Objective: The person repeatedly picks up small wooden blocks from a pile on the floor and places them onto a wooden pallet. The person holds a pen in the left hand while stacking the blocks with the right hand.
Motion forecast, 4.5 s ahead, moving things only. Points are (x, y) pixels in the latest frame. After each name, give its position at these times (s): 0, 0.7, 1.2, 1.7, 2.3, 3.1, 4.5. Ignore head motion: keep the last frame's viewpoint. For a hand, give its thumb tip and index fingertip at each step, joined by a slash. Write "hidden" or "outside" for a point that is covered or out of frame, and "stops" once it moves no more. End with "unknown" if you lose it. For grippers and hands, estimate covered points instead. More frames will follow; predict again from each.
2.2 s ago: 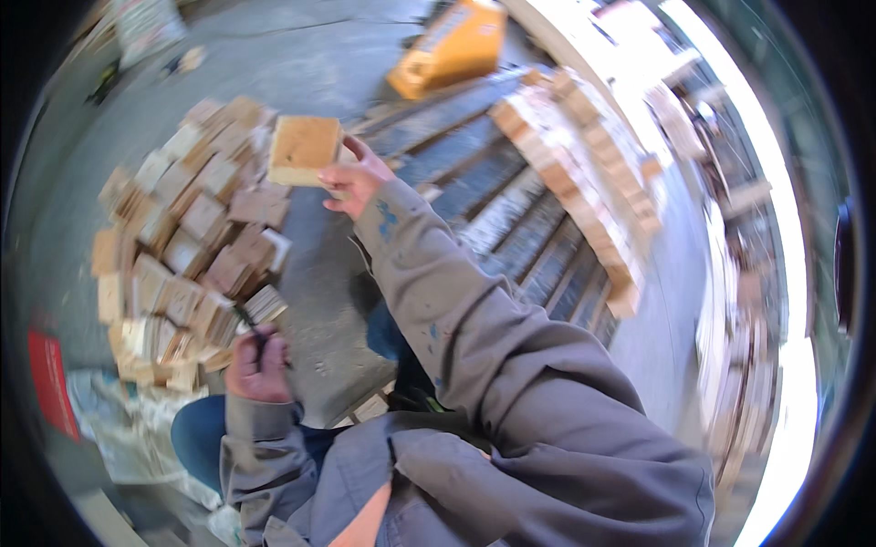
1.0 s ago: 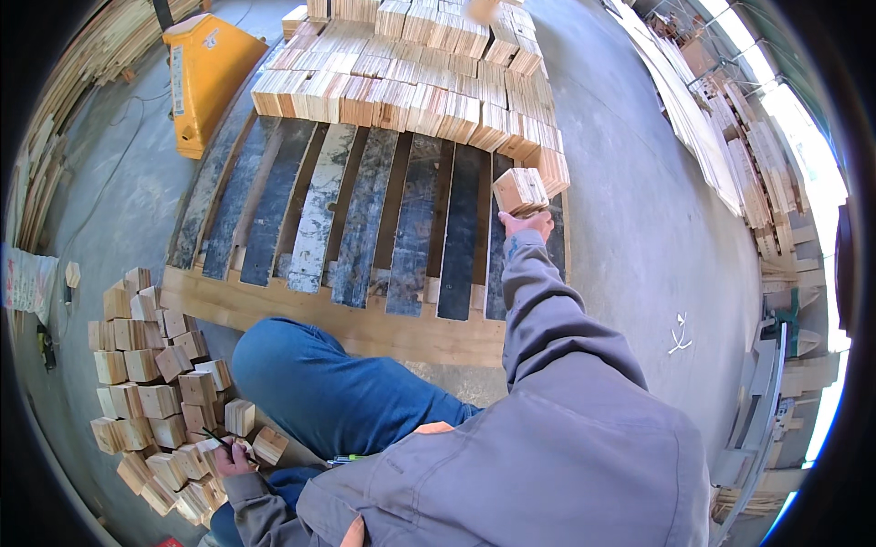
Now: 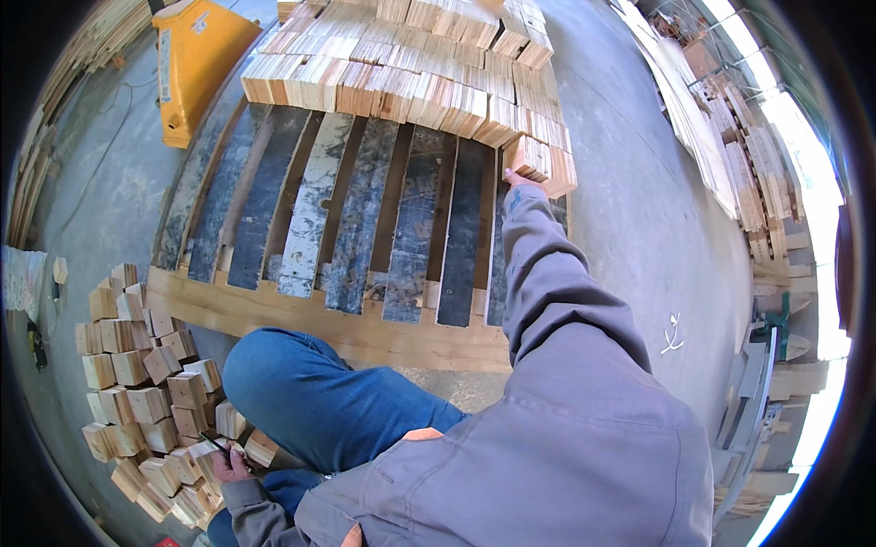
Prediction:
dark pen: (218, 447) (219, 455) (221, 468) (207, 518) (205, 523) (211, 470) (222, 448)
plywood block: (194, 482) (194, 482) (194, 482) (194, 482) (194, 471) (365, 225) (498, 150)
left hand: (230, 452)/(228, 445) (232, 457)/(228, 449) (234, 476)/(223, 469) (219, 521)/(206, 521) (217, 527)/(204, 527) (223, 471)/(216, 462) (235, 454)/(230, 446)
right hand: (504, 169)/(510, 182) (489, 187)/(500, 192) (269, 183)/(279, 159) (191, 438)/(196, 402) (201, 434)/(206, 416) (390, 208)/(420, 179) (484, 180)/(506, 173)

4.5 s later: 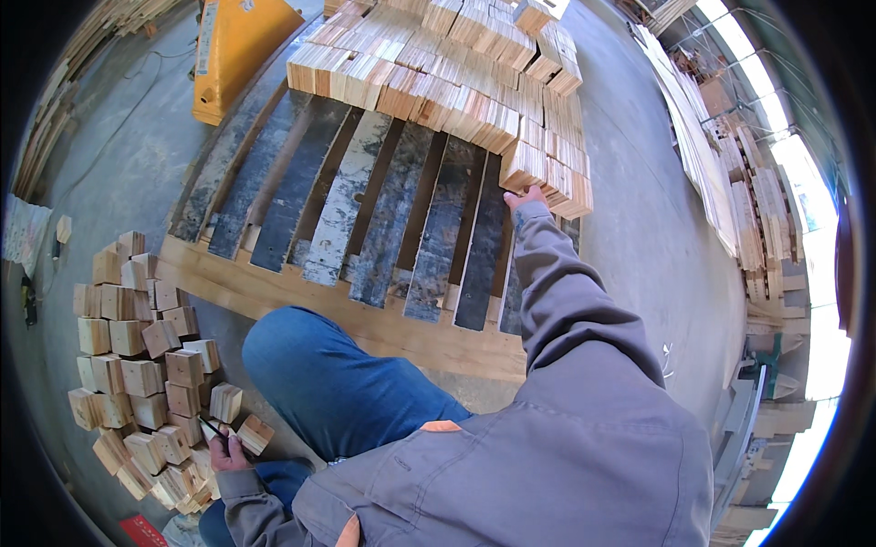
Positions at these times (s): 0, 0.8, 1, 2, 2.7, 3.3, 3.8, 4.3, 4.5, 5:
dark pen: (216, 431) (219, 427) (215, 441) (200, 501) (199, 478) (211, 440) (215, 431) stops
plywood block: (183, 366) (183, 366) (183, 366) (185, 369) (183, 266) (429, 208) (428, 220) (483, 154) stops
left hand: (230, 438)/(224, 429) (235, 438)/(224, 431) (230, 453)/(217, 446) (211, 506)/(194, 502) (214, 478)/(207, 470) (225, 443)/(220, 435) (227, 435)/(223, 428) stops
right hand: (505, 193)/(526, 190) (406, 157)/(416, 137) (242, 211)/(245, 177) (193, 358)/(169, 358) (209, 284)/(198, 231) (436, 237)/(446, 194) (445, 231)/(452, 199) (487, 152)/(521, 140) (483, 150)/(511, 135) (470, 156)/(498, 141)

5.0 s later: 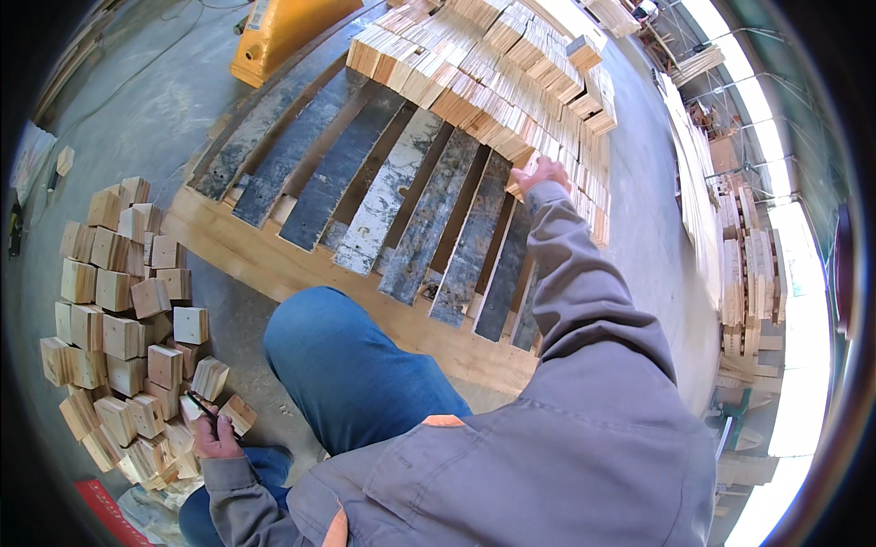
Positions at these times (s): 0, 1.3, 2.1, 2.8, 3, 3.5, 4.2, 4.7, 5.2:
dark pen: (204, 409) (189, 482) (171, 504) (182, 500) (185, 495) (193, 432) (197, 409) stops
plywood block: (103, 447) (103, 447) (103, 447) (109, 429) (107, 340) (421, 170) (503, 161) (507, 158) (509, 155)
left hand: (219, 416)/(214, 406) (200, 488)/(182, 481) (186, 512)/(163, 503) (197, 511)/(182, 504) (196, 499)/(184, 491) (203, 434)/(197, 422) (214, 415)/(209, 404) stops
right hand: (514, 173)/(540, 165) (144, 342)/(144, 297) (119, 456)/(83, 418) (112, 426)/(109, 396) (118, 332)/(124, 310) (433, 176)/(428, 185) (514, 165)/(508, 170) (488, 164)/(477, 174) (488, 158)/(478, 164)

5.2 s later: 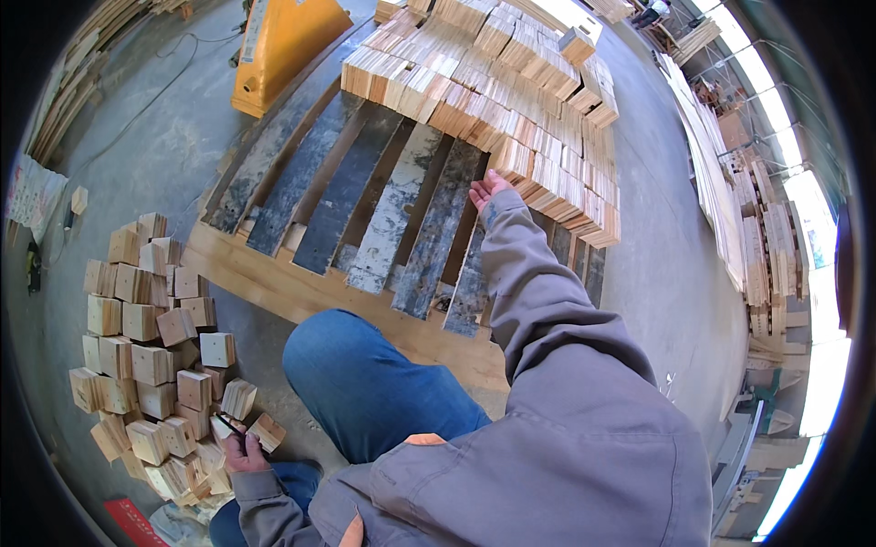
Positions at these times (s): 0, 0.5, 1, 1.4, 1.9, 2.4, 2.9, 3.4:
dark pen: (233, 428) (234, 427) (241, 460) (232, 474) (211, 518) (206, 520) (217, 492) (228, 442)
plywood block: (115, 357) (115, 357) (115, 357) (115, 357) (115, 357) (107, 352) (203, 235) (437, 194)
left hand: (247, 435)/(242, 426) (250, 435)/(244, 427) (251, 447)/(243, 439) (249, 484)/(232, 480) (223, 524)/(202, 515) (218, 530)/(202, 521) (232, 495)/(222, 487) (240, 446)/(235, 436)
right hand: (492, 168)/(483, 174) (454, 177)/(457, 175) (242, 237)/(244, 218) (180, 323)/(177, 276) (133, 370)/(111, 327) (121, 362)/(109, 323) (217, 213)/(228, 214) (456, 191)/(447, 199)

